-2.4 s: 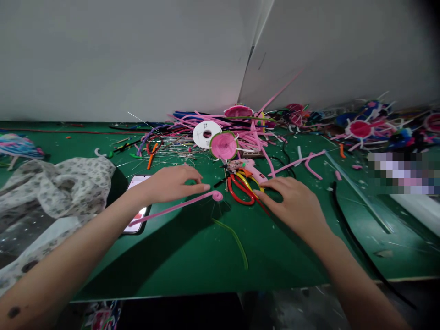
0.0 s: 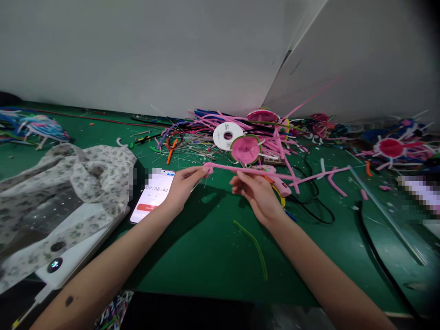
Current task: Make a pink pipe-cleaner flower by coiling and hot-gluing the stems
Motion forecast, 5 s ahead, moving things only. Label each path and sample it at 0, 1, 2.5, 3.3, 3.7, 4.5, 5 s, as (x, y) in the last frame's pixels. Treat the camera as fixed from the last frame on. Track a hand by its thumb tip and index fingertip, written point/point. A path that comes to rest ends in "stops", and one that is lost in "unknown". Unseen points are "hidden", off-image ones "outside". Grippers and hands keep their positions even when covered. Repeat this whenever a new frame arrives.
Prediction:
coiled pink pipe cleaner with thin wires: (209, 168) (218, 185) (219, 188) (219, 188) (219, 188) stops
pink hot glue gun: (269, 173) (271, 171) (252, 173) (252, 172) (252, 172) (258, 171) (261, 173)
left hand: (211, 168)/(212, 170) (219, 179)/(219, 191) (219, 180)/(219, 195) (219, 178)/(218, 193) (219, 179)/(219, 193) (220, 181)/(220, 196) (221, 183)/(221, 198)
right hand: (237, 171)/(234, 178) (267, 177)/(280, 175) (255, 183)/(264, 185) (256, 183)/(264, 185) (256, 183)/(264, 186) (257, 180)/(270, 183) (254, 181)/(261, 184)

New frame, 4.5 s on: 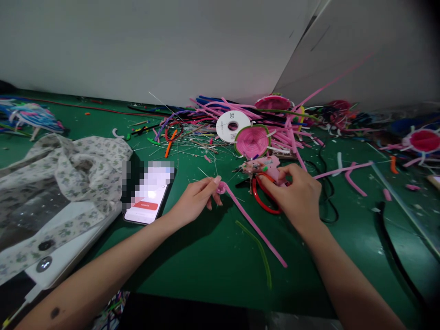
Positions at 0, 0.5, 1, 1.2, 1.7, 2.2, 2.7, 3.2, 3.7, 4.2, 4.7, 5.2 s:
coiled pink pipe cleaner with thin wires: (221, 188) (223, 188) (224, 189) (224, 190) (226, 192) (226, 194) (227, 195) (225, 193) (226, 189) (222, 195) (218, 197) (224, 189)
pink hot glue gun: (266, 167) (269, 169) (274, 171) stops
left hand: (222, 178)/(221, 195) (222, 180)/(223, 197) (223, 182)/(223, 198) (223, 183)/(223, 199) (223, 185)/(224, 200) (224, 190)/(221, 201) (226, 192)/(219, 197) (229, 194)/(223, 192) (224, 193)/(224, 188) (224, 190)/(216, 198) (222, 191)/(213, 202) (223, 187)/(219, 194)
right hand: (265, 176)/(279, 181) (261, 178)/(268, 181) (267, 183)/(265, 176) (238, 191)/(235, 196) (233, 197)/(233, 201) (234, 198)/(237, 212) (227, 205)/(227, 207) (230, 199)/(228, 205) (232, 196)/(229, 203) (229, 202)/(224, 207) (227, 204)/(222, 209) (240, 193)/(232, 197)

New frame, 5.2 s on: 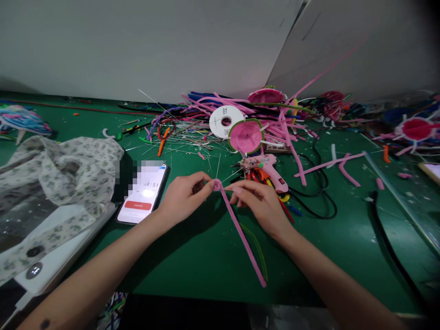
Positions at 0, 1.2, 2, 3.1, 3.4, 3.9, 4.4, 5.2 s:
coiled pink pipe cleaner with thin wires: (217, 185) (221, 189) (222, 189) (374, 107) (230, 170) (221, 182) (225, 192) (217, 197)
left hand: (216, 184)/(213, 190) (220, 190)/(215, 187) (220, 192)/(215, 188) (204, 184)/(213, 170) (203, 170)/(211, 163) (221, 185)/(227, 179) (225, 196)/(229, 190) (216, 203)/(223, 194)
right hand: (233, 188)/(226, 192) (224, 195)/(216, 193) (223, 192)/(217, 196) (356, 136)/(356, 114) (240, 179)/(232, 170) (230, 192)/(221, 183) (234, 203)/(231, 192) (226, 203)/(226, 206)

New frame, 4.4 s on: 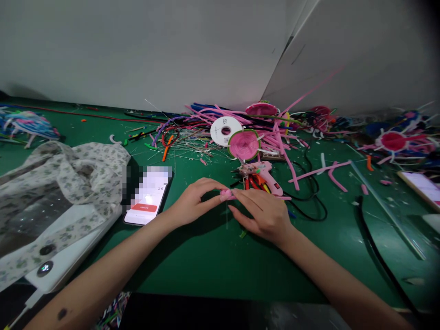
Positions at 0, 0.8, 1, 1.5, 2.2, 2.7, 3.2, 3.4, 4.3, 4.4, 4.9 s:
coiled pink pipe cleaner with thin wires: (226, 194) (218, 199) (219, 199) (221, 199) (221, 200) (221, 200) (222, 199) (223, 199) (220, 198) stops
left hand: (227, 198)/(230, 193) (218, 205)/(225, 197) (219, 204)/(225, 196) (220, 202)/(225, 197) (220, 203)/(225, 197) (221, 204)/(225, 197) (221, 204)/(225, 198) (221, 204)/(224, 198) (220, 201)/(218, 179) (220, 201)/(217, 182) (220, 202)/(217, 183)
right hand: (235, 205)/(232, 195) (227, 205)/(227, 208) (227, 205)/(226, 207) (229, 204)/(226, 205) (326, 158)/(332, 159) (232, 208)/(228, 202) (233, 201)/(230, 194) (231, 198)/(227, 191) (227, 195)/(216, 187) (227, 194)/(215, 189) (225, 195)/(222, 189)

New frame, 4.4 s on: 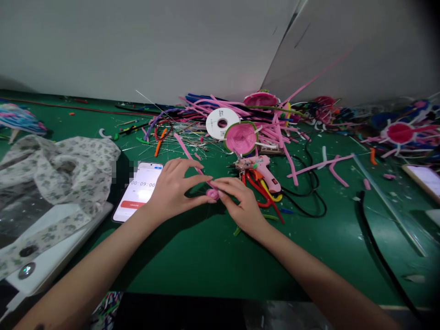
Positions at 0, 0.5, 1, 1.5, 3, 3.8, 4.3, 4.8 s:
left hand: (213, 198)/(211, 178) (213, 199)/(210, 179) (213, 201)/(207, 189) (214, 201)/(208, 189) (208, 194)/(209, 188) (206, 188)/(206, 186) (204, 187)/(203, 187) (201, 180)/(206, 176)
right hand: (220, 191)/(207, 185) (219, 191)/(215, 185) (221, 192)/(219, 183) (251, 171)/(257, 169) (220, 203)/(209, 194) (220, 200)/(210, 196) (219, 201)/(208, 194) (215, 204)/(207, 201)

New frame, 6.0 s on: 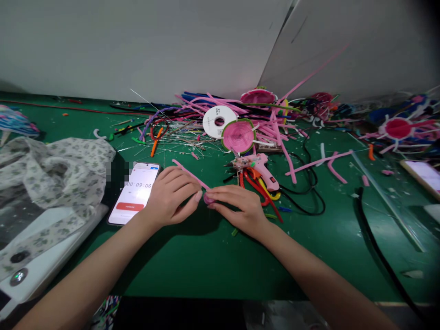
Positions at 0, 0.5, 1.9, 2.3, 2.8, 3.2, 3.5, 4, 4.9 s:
left hand: (197, 193)/(201, 195) (201, 195)/(202, 197) (210, 198)/(204, 194) (209, 197)/(205, 193) (205, 195)/(207, 189) (207, 199)/(209, 193) (207, 199)/(210, 194) stops
right hand: (212, 204)/(203, 199) (215, 202)/(203, 199) (218, 195)/(213, 187) (216, 196)/(212, 182) (214, 200)/(212, 187) (213, 203)/(210, 195) (212, 204)/(212, 197) (211, 203)/(212, 199) (218, 193)/(216, 190)

